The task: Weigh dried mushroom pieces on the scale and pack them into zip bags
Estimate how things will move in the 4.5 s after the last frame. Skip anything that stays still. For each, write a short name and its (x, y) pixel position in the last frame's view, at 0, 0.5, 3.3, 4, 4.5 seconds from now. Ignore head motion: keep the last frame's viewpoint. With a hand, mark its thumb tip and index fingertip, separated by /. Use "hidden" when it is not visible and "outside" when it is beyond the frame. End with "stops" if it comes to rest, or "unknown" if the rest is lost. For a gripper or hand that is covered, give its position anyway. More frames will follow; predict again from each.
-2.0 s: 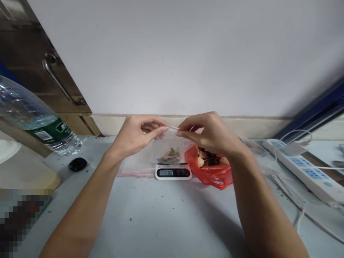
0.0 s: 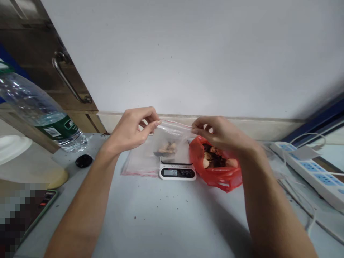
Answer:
clear zip bag with brown mushroom slices: (172, 142) (195, 148) (271, 154) stops
red plastic bag of dried mushrooms: (216, 164) (216, 164) (225, 164) stops
bunch of pale dried mushroom pieces: hidden hidden (213, 153) (208, 139) (186, 141)
left hand: (160, 122)/(156, 129) (206, 131)/(214, 133) (203, 176)/(207, 176) (185, 154)/(186, 146) (179, 152)/(177, 145)
right hand: (193, 130)/(193, 135) (194, 152)/(191, 158) (216, 155)/(216, 158) (202, 148)/(198, 143) (188, 149)/(181, 147)

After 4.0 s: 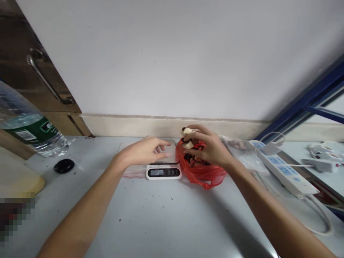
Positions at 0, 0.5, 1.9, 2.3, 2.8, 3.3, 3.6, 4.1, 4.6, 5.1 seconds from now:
clear zip bag: hidden hidden hidden hidden (127, 163) (137, 144) (143, 137) (152, 139) (155, 140) (139, 148)
bunch of pale dried mushroom pieces: (188, 139) (169, 142) (168, 146) (164, 150) stops
left hand: (170, 154)/(172, 146) (164, 152)/(164, 146) (140, 156)/(145, 142) (139, 158)/(143, 147) (130, 172)/(133, 166) (139, 143)/(140, 140) (148, 132)/(142, 129) (153, 129)/(149, 125) (164, 158)/(163, 121) (143, 163)/(142, 144)
right hand: (185, 148)/(181, 143) (173, 150)/(166, 148) (170, 145)/(167, 144) (169, 150)/(166, 146) (201, 141)/(199, 145) (173, 134)/(165, 132) (151, 136)/(155, 142) (163, 136)/(157, 136) (156, 135)/(164, 138) (170, 154)/(165, 152)

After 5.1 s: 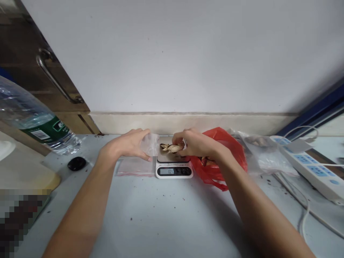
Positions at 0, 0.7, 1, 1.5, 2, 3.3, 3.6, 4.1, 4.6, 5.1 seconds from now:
clear zip bag: (147, 145) (146, 142) (151, 143) (151, 144) (150, 143) (156, 139) (166, 136) (170, 141) (170, 139) (172, 136)
bunch of pale dried mushroom pieces: (173, 148) (168, 149) (156, 145) (157, 147) (150, 148) (152, 147) (167, 148) (171, 148) (168, 147) (168, 146)
left hand: (152, 161)/(150, 141) (152, 157)/(148, 138) (158, 159)/(155, 138) (160, 160)/(157, 139) (160, 158)/(155, 140) (162, 131)/(164, 129) (160, 120)/(158, 122) (168, 121)/(170, 125) (160, 119)/(164, 122) (165, 113)/(168, 116)
right hand: (180, 152)/(174, 150) (168, 149)/(161, 148) (171, 137)/(163, 132) (176, 145)/(169, 141) (188, 155)/(179, 153) (166, 135)/(175, 137) (171, 123)/(179, 123) (174, 126)/(174, 124) (177, 125)/(178, 129) (190, 125)/(201, 132)

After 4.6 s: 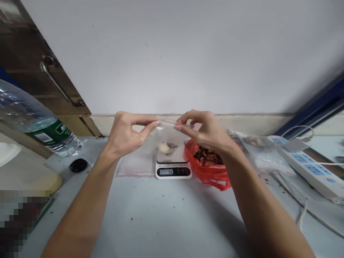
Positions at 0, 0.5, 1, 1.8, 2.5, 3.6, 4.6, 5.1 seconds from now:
clear zip bag: (168, 140) (171, 137) (243, 129) (264, 145) stops
red plastic bag of dried mushrooms: (210, 163) (210, 163) (210, 163) (214, 156) (211, 155) stops
bunch of pale dried mushroom pieces: (167, 148) (167, 147) (205, 143) (259, 138) stops
left hand: (158, 121)/(162, 124) (162, 115)/(166, 118) (281, 114)/(284, 120) (195, 147)/(200, 147) (187, 148)/(198, 149) (146, 154)/(150, 149) (140, 159)/(139, 161) (136, 163)/(140, 164)
right hand: (175, 126)/(175, 131) (188, 126)/(198, 133) (241, 131)/(239, 133) (219, 147)/(216, 147) (216, 151)/(212, 149) (176, 148)/(166, 144) (210, 157)/(207, 159) (204, 153)/(203, 148)

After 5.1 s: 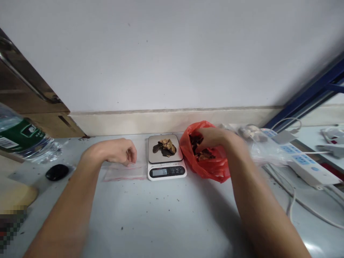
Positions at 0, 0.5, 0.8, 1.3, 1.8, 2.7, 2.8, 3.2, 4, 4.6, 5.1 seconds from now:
clear zip bag: (126, 166) (126, 166) (126, 166) (126, 166) (126, 166) (132, 149) (134, 146) (151, 142) (138, 152) stops
tan dried mushroom piece: hidden (203, 136) (192, 136) (160, 151) (160, 151) (160, 151) (160, 150) (160, 150) (161, 149) (159, 152) hidden
left hand: (125, 165)/(131, 166) (127, 165)/(132, 166) (127, 165)/(132, 166) (126, 165)/(131, 166) (127, 166)/(131, 165) (142, 139)/(140, 137) (145, 133)/(139, 130) (162, 166)/(166, 113) (135, 163)/(145, 141) (139, 164)/(148, 142) unknown
right hand: (199, 150)/(197, 145) (206, 142)/(200, 143) (201, 136)/(194, 136) (184, 135)/(176, 132) (203, 152)/(198, 151) (158, 143)/(149, 140) (149, 144)/(147, 150) (158, 142)/(156, 137) (164, 154)/(158, 143) (167, 147)/(158, 147) (164, 142)/(156, 140)

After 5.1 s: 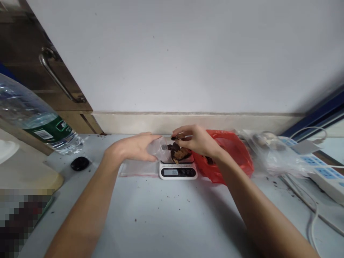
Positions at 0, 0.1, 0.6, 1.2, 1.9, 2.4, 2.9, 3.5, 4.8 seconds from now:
clear zip bag: (154, 150) (154, 149) (151, 151) (152, 152) (144, 148) (146, 153) (148, 148) (151, 153) (150, 153)
bunch of dark dried mushroom pieces: (179, 151) (174, 152) (174, 152) (175, 149) (170, 153) (174, 148) (159, 144) (141, 164) (140, 164)
right hand: (177, 143)/(169, 140) (174, 146)/(162, 141) (179, 159)/(173, 151) (180, 149)/(175, 148) (169, 147)/(164, 139) (173, 151)/(170, 152) (176, 141)/(166, 133) (176, 146)/(167, 143) (175, 147)/(166, 141)

